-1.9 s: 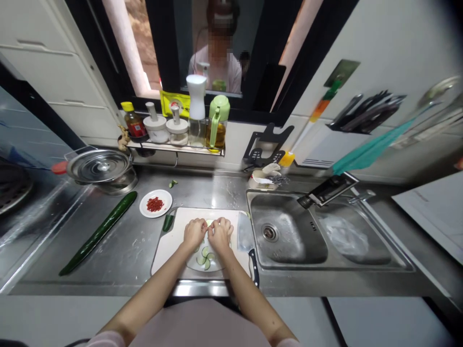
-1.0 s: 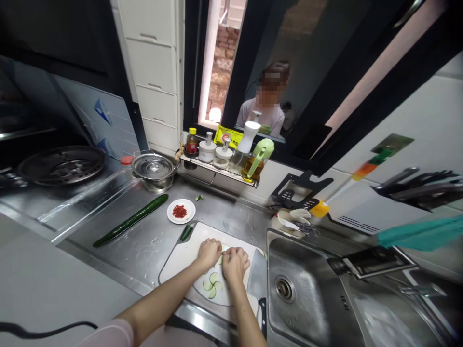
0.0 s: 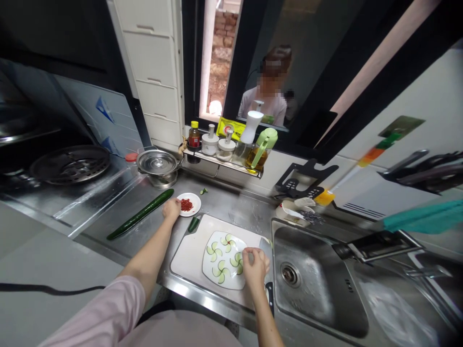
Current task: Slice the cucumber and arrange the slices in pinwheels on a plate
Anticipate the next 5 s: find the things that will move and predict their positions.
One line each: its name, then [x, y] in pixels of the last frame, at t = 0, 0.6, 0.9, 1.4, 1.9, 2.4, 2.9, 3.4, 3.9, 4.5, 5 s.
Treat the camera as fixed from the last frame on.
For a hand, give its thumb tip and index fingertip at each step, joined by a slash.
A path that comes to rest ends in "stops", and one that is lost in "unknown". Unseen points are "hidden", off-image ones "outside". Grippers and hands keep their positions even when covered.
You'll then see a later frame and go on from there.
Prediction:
small red chili piece: hidden hidden hidden hidden [215, 216] [235, 235] hidden hidden hidden hidden hidden
left hand: [179, 203]/[179, 202] [180, 206]/[179, 206] [178, 207]/[178, 206] [181, 202]/[181, 203] [214, 216]/[213, 215] [231, 234]/[231, 234] [232, 237]/[232, 235] [232, 255]/[232, 253] [234, 258]/[234, 259] stops
right hand: [245, 251]/[244, 253] [247, 254]/[245, 256] [246, 253]/[244, 256] [246, 254]/[243, 257] [238, 242]/[235, 243] [236, 237]/[234, 240] [241, 244]/[239, 245] [241, 261]/[239, 263] [241, 265]/[238, 264] [241, 264]/[239, 264] [242, 263]/[241, 263]

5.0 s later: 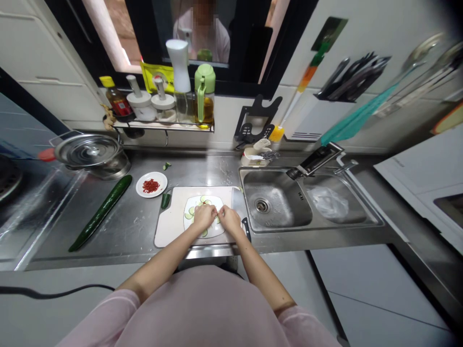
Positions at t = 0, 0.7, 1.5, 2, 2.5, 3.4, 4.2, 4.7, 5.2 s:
small red chili piece: hidden hidden hidden hidden hidden hidden [163, 183] [195, 189] [201, 190]
left hand: [214, 212]/[215, 214] [212, 211]/[214, 213] [191, 203]/[192, 202] [157, 187]/[157, 187] [138, 187]/[138, 189] [144, 185]/[144, 188] [163, 180]/[164, 182] [191, 189]/[192, 190] [198, 192]/[199, 192]
right hand: [220, 213]/[220, 213] [223, 210]/[222, 211] [225, 208]/[224, 211] [224, 209]/[224, 211] [224, 209]/[224, 213] [225, 211]/[225, 215] [219, 211]/[219, 214] [207, 199]/[206, 200] [204, 193]/[204, 195]

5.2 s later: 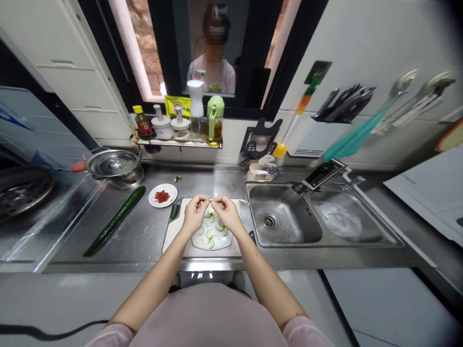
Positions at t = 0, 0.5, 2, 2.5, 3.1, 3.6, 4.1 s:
small red chili piece: [210, 200] hidden hidden hidden hidden [210, 236] [210, 236]
left hand: [207, 202]/[208, 202] [202, 215]/[203, 214] [207, 236]/[207, 237] [207, 235]/[207, 237] [208, 235]/[208, 236] [208, 231]/[208, 232] [171, 203]/[172, 204]
right hand: [213, 203]/[213, 204] [214, 220]/[214, 223] [214, 236]/[214, 238] [212, 237]/[213, 236] [213, 236]/[214, 237] [217, 229]/[218, 232] [225, 224]/[227, 230]

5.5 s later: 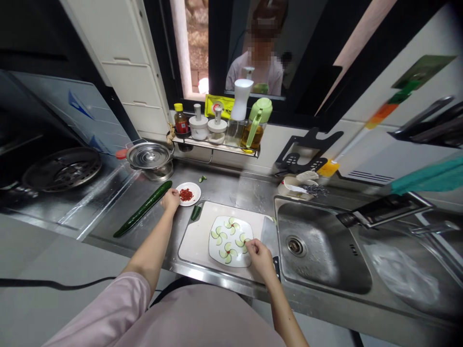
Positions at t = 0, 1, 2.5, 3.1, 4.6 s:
small red chili piece: hidden [225, 248] [227, 233] [218, 235] [218, 234]
left hand: [177, 193]/[178, 193] [223, 248]/[225, 243] [206, 222]/[205, 218] [213, 232]/[213, 228] [216, 232]/[216, 231]
right hand: [247, 242]/[248, 249] [229, 252]/[226, 252] [230, 234]/[230, 237] [221, 234]/[220, 237] [222, 233]/[222, 234]

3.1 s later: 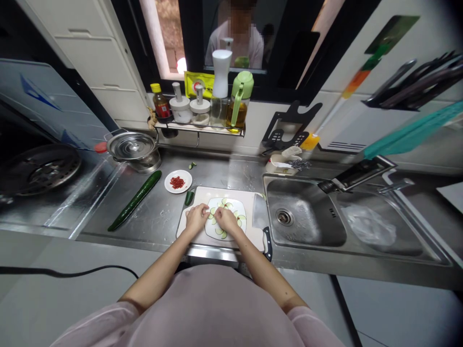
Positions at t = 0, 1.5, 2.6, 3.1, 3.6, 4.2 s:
small red chili piece: [238, 219] [238, 219] [238, 219] [238, 219] [246, 218] [249, 221]
small red chili piece: [224, 228] [224, 228] [224, 228] [224, 228] [225, 234] [226, 239]
left hand: [208, 213]/[208, 209] [211, 213]/[211, 212] [204, 227]/[204, 221] [206, 226]/[204, 221] [201, 230]/[198, 221] [204, 235]/[199, 223]
right hand: [216, 214]/[216, 216] [217, 212]/[217, 214] [244, 230]/[244, 225] [245, 230]/[246, 226] [253, 233]/[256, 228] [255, 235]/[258, 229]

